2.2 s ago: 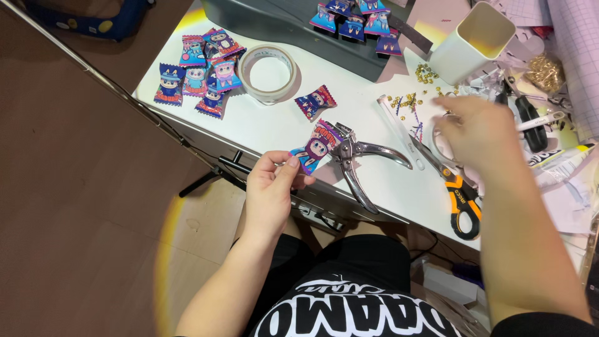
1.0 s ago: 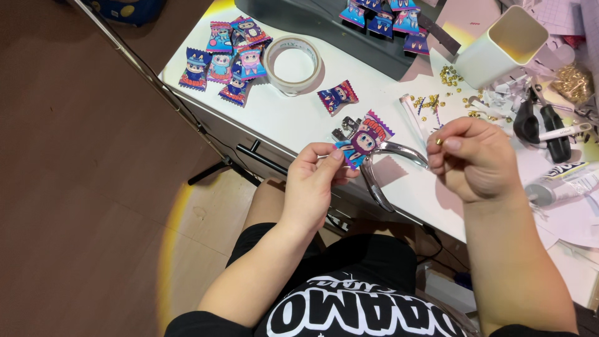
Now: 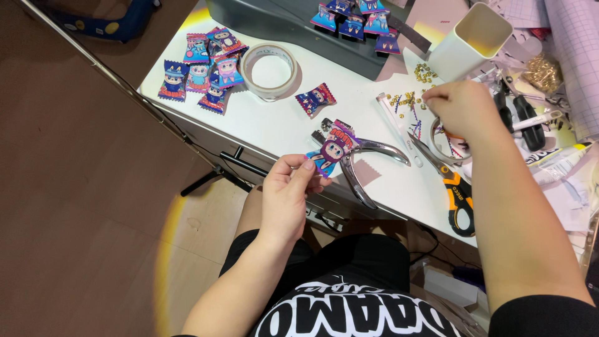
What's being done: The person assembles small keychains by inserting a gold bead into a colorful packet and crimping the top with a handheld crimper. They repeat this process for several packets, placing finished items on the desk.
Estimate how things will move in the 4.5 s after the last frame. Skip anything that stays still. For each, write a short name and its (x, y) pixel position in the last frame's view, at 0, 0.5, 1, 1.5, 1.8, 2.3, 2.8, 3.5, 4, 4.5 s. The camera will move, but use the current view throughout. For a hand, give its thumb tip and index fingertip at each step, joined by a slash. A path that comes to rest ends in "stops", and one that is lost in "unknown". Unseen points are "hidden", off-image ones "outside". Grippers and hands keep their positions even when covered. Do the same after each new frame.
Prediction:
purple and turquoise cartoon packet: (332, 149) (321, 147) (323, 146) (321, 148) (323, 148) (322, 148) (332, 140) (348, 131) (356, 138) (352, 147)
small gold bead: hidden hidden hidden hidden hidden hidden (417, 102) (345, 163) hidden hidden
left hand: (311, 163)/(308, 163) (301, 159)/(299, 161) (302, 159)/(301, 160) (301, 162)/(299, 163) (302, 162)/(299, 164) (300, 162)/(300, 163) (311, 154)/(309, 156) (329, 148)/(330, 145) (332, 154)/(336, 149) (357, 166)/(320, 140)
right hand: (436, 102)/(424, 101) (438, 74)/(422, 73) (469, 84)/(453, 84) (469, 94)/(461, 90) (482, 103)/(465, 97) (452, 90)/(448, 98) (425, 106)/(418, 100) (350, 160)/(356, 155) (349, 157)/(355, 150) (359, 158)/(365, 155)

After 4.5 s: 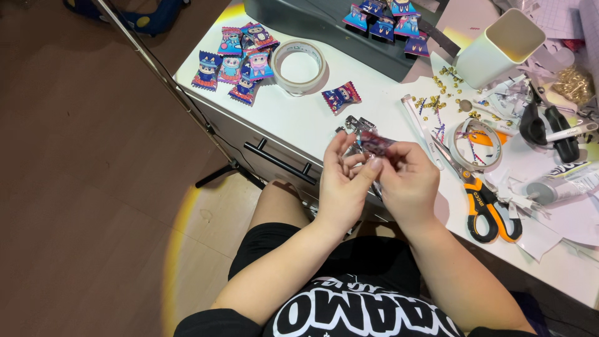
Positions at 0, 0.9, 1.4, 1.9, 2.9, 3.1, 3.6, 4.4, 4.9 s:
purple and turquoise cartoon packet: (374, 144) (309, 129) (332, 134) (336, 136) (367, 115) (365, 110) (403, 117) (414, 152) (406, 145)
chrome handheld crimper: (361, 136) (384, 169) (371, 195) (370, 194) (374, 182) (371, 181) (388, 176) (393, 199) (388, 194)
left hand: (379, 163)/(343, 136) (307, 135)/(322, 123) (333, 141)/(342, 132) (343, 146)/(349, 137) (389, 214)/(387, 185) (394, 206)/(390, 168) (408, 218)/(392, 191) (412, 249)/(408, 191) (409, 235)/(405, 195)
right hand: (381, 156)/(387, 153) (386, 219)/(394, 158) (425, 235)/(358, 204) (423, 234)/(358, 207) (377, 234)/(376, 169) (371, 230)/(391, 179) (367, 232)/(362, 193) (362, 230)/(372, 200) (365, 232)/(363, 208)

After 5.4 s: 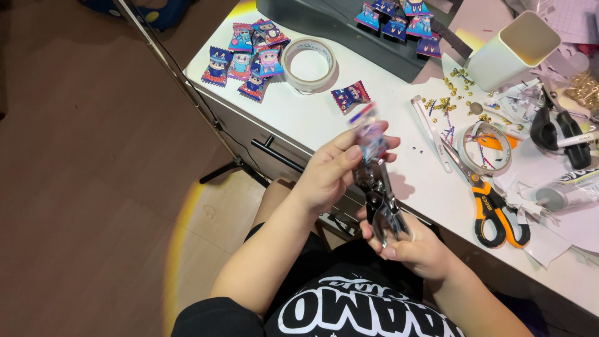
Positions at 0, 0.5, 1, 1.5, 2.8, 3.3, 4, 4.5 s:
purple and turquoise cartoon packet: (369, 133) (346, 130) (356, 97) (364, 97) (361, 92) stops
chrome handheld crimper: (378, 197) (379, 201) (383, 170) (377, 163) (372, 144) stops
dark blue cartoon packet: (255, 85) (255, 85) (255, 85) (255, 85) (255, 88) (290, 139) (373, 174) (382, 180)
red and navy cartoon packet: (351, 96) (351, 96) (353, 85) (355, 77) (343, 78) stops
pink and light blue cartoon packet: (270, 62) (270, 62) (270, 62) (270, 62) (270, 62) (262, 77) (255, 89) (255, 89)
left hand: (359, 153)/(383, 127) (343, 141)/(368, 125) (352, 115)/(346, 90) (359, 111)/(356, 87) (264, 102)/(242, 86) (281, 155)/(281, 122) (376, 202)/(365, 189) (378, 198)/(371, 205)
right hand: (383, 251)/(362, 215) (438, 246)/(358, 213) (388, 218)/(407, 165) (383, 208)/(400, 157) (374, 189)/(393, 140) (383, 176)/(400, 142) (385, 186)/(380, 190) (383, 199)/(384, 201)

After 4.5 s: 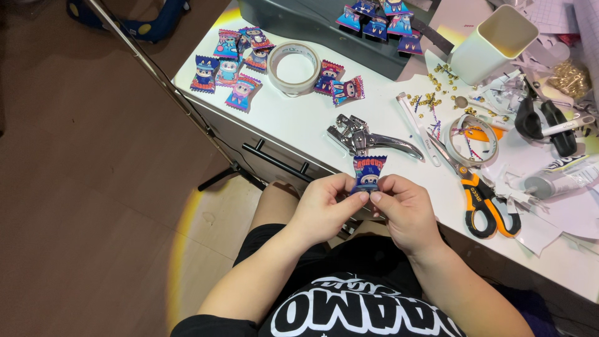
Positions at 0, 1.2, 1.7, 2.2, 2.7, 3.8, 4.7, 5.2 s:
chrome handheld crimper: (360, 140) (360, 140) (360, 140) (365, 149) (378, 186) (383, 201) (380, 206) (375, 207)
dark blue cartoon packet: (368, 175) (362, 169) (306, 141) (308, 128) (345, 134) (368, 160) (373, 161) (379, 163)
left hand: (366, 194)/(359, 200) (363, 186)/(361, 185) (309, 154)/(311, 160) (305, 144)/(312, 152) (333, 146)/(334, 161) (347, 162)/(344, 183) (349, 163)/(343, 182) (354, 167)/(340, 179)
right hand: (372, 194)/(373, 197) (363, 184)/(366, 192) (358, 195)/(383, 130) (361, 197)/(385, 134) (420, 238)/(355, 186) (441, 239)/(366, 208) (419, 259)/(365, 210) (385, 269)/(360, 223)

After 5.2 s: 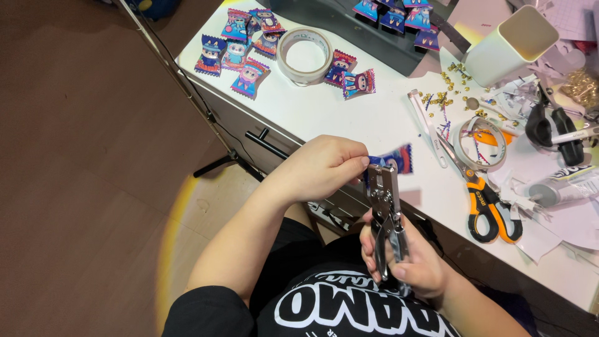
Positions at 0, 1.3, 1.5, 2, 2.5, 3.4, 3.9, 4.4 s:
chrome handheld crimper: (386, 206) (380, 181) (371, 160) (364, 135) stops
dark blue cartoon packet: (391, 161) (343, 108) (339, 112) (337, 124) (335, 126) (338, 128) (331, 129) (346, 112)
thin clear tape roll: (480, 144) (480, 144) (480, 144) (480, 144) (480, 144) (480, 144) (495, 147) (510, 151)
left hand: (365, 162)/(349, 175) (329, 125)/(336, 133) (327, 128)/(333, 138) (323, 138)/(329, 147) (324, 142)/(327, 153) (326, 144)/(329, 156) (319, 143)/(325, 152) (337, 128)/(344, 142)
right hand: (391, 269)/(366, 221) (390, 235)/(390, 171) (375, 205)/(381, 153) (360, 171)/(373, 137) (452, 101)/(443, 98) (467, 113)/(458, 111) (432, 97)/(428, 96) (435, 104)/(434, 96)

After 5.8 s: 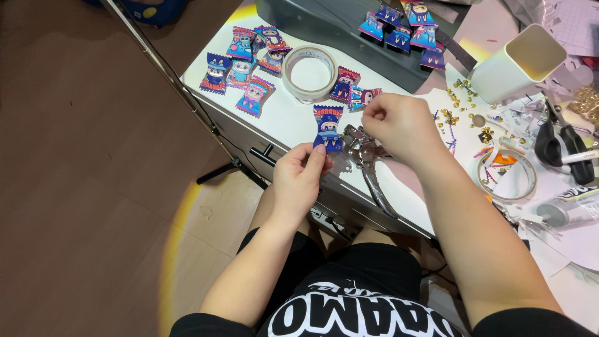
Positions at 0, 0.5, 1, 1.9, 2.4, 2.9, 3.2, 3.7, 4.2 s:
dark blue cartoon packet: (328, 128) (360, 136) (374, 138) (388, 153) (390, 155) (357, 158) (364, 165) (351, 161) (336, 157)
left hand: (320, 146)/(329, 155) (346, 154)/(353, 162) (360, 158)/(366, 164) (373, 172)/(379, 173) (371, 171)/(378, 170) (366, 168)/(368, 146) (369, 175)/(377, 150) (358, 173)/(362, 143) (345, 170)/(347, 140)
right hand: (366, 122)/(368, 118) (379, 161)/(380, 153) (382, 163)/(389, 157) (384, 169)/(384, 161) (382, 171)/(384, 169) (380, 187)/(391, 175) (386, 189)/(390, 179) (436, 163)/(436, 170) (369, 201)/(390, 143)

